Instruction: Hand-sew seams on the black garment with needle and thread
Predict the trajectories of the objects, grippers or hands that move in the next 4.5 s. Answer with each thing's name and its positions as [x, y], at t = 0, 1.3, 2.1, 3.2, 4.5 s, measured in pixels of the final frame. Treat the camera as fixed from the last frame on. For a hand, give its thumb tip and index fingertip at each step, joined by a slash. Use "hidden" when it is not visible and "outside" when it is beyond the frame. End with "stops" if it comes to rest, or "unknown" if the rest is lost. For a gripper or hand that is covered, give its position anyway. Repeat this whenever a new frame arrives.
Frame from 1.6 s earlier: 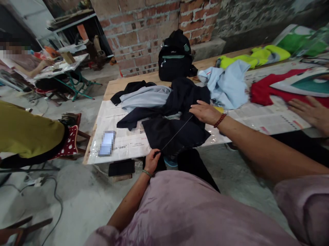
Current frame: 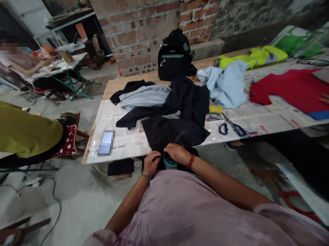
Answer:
sewing needle with thread: [163, 152] [164, 153] [170, 149] [184, 136] [226, 127]
right hand: [167, 151]/[164, 153] [167, 150]/[163, 152] [171, 148]/[172, 144] [186, 133]/[188, 129] [231, 125]/[235, 124]

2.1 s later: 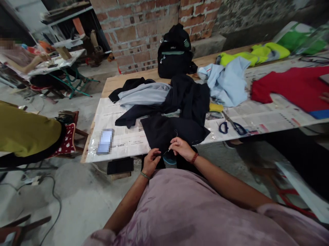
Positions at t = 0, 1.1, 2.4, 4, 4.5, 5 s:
sewing needle with thread: [170, 148] [184, 135] [226, 126] [160, 147] [114, 157] [109, 154]
left hand: [160, 157]/[159, 150] [157, 150]/[158, 150] [153, 154]/[156, 151] [156, 146]/[159, 145] [110, 154]/[113, 153] [104, 156]/[108, 155]
right hand: [171, 147]/[171, 143] [186, 132]/[188, 128] [232, 123]/[235, 123] [204, 133]/[203, 129] [224, 133]/[233, 132] unknown

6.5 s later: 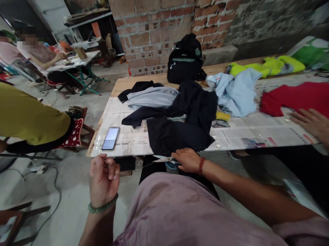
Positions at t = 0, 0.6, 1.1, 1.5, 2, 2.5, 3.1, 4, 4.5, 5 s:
blue-handled scissors: [169, 160] [172, 154] [237, 137] [234, 134] [237, 136] stops
sewing needle with thread: [105, 160] [106, 159] [113, 151] [152, 157] [171, 154] [175, 150] [203, 139] [226, 142] [221, 145] [179, 146]
left hand: [100, 160]/[104, 157] [103, 158]/[106, 155] [110, 152]/[114, 150] [151, 155]/[153, 156] [168, 151]/[170, 153] [168, 154]/[172, 154] [176, 167]/[176, 169] [158, 154]/[160, 155] [158, 153]/[160, 153] [171, 160]/[172, 161]
right hand: [179, 165]/[174, 158] [180, 160]/[179, 153] [230, 137]/[241, 137] [233, 135]/[242, 135] [176, 156]/[172, 155] [175, 154]/[175, 156] [201, 139]/[203, 140] [233, 144]/[236, 144] [231, 146]/[233, 145] [181, 155]/[176, 152]

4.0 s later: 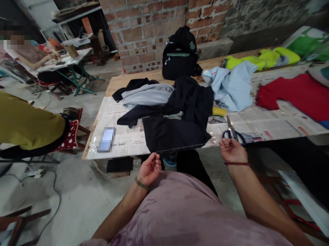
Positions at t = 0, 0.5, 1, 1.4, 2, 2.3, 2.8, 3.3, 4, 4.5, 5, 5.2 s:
sewing needle with thread: [223, 139] [217, 143] [175, 145] [170, 154] [182, 148] [182, 149] [177, 152] [176, 152] [171, 156] [176, 149] [167, 158] [171, 152]
left hand: [154, 154]/[156, 155] [154, 153]/[155, 153] [167, 160]/[168, 161] [168, 163]/[169, 164] [178, 207]/[183, 210] unknown
right hand: [230, 140]/[232, 140] [228, 142]/[230, 142] [177, 154]/[172, 151] [172, 161]/[171, 163] [187, 153]/[186, 154] [189, 154]/[188, 157] [181, 160]/[181, 163] [179, 159]/[178, 161] [170, 162]/[171, 167] [175, 154]/[174, 157] [168, 162]/[168, 167] [170, 159]/[171, 163]

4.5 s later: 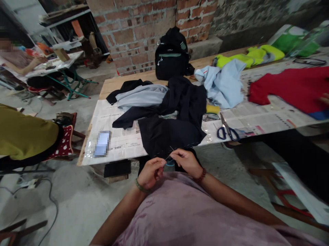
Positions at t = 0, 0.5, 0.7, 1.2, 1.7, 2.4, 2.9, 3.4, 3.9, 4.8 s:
sewing needle with thread: [172, 150] [164, 159] [167, 153] [168, 153] [168, 154] [170, 154] [169, 156] [168, 158] [167, 158] [173, 153]
left hand: [165, 162]/[165, 164] [162, 157]/[163, 155] [161, 159]/[164, 155] [164, 161]/[165, 162] [163, 162]/[166, 163] [163, 163]/[166, 163] [164, 164]/[166, 165] [168, 166]/[166, 168] [166, 164]/[166, 164] [168, 167]/[169, 164]
right hand: [171, 155]/[171, 157] [164, 163]/[165, 168] [166, 160]/[168, 164] [167, 160]/[168, 164] [169, 161]/[169, 165] [170, 161]/[170, 164] [170, 162]/[169, 165] [169, 163]/[169, 166] [171, 163]/[172, 168] [175, 159]/[175, 164]

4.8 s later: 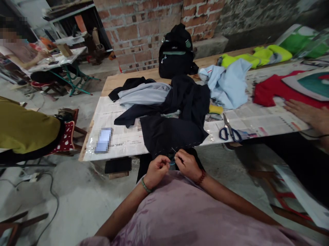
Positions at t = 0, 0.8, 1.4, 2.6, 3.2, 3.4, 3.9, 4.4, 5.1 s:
smartphone: [103, 140] [103, 140] [103, 140] [101, 140] [111, 141] stops
sewing needle with thread: [174, 151] [194, 144] [225, 137] [214, 142] [204, 143] [196, 143] [200, 142] [223, 138] [180, 153]
left hand: [169, 166]/[170, 163] [150, 157]/[149, 153] [142, 158]/[142, 154] [109, 147]/[93, 144] [122, 146]/[111, 143] [156, 159]/[151, 146] [161, 164]/[166, 167] [142, 162]/[145, 166] [180, 169]/[183, 164]
right hand: [177, 157]/[177, 163] [198, 142]/[193, 141] [230, 133]/[234, 126] [218, 139]/[220, 139] [207, 141]/[209, 141] [194, 148]/[195, 146] [200, 141]/[202, 139] [229, 135]/[233, 137] [181, 153]/[180, 153]

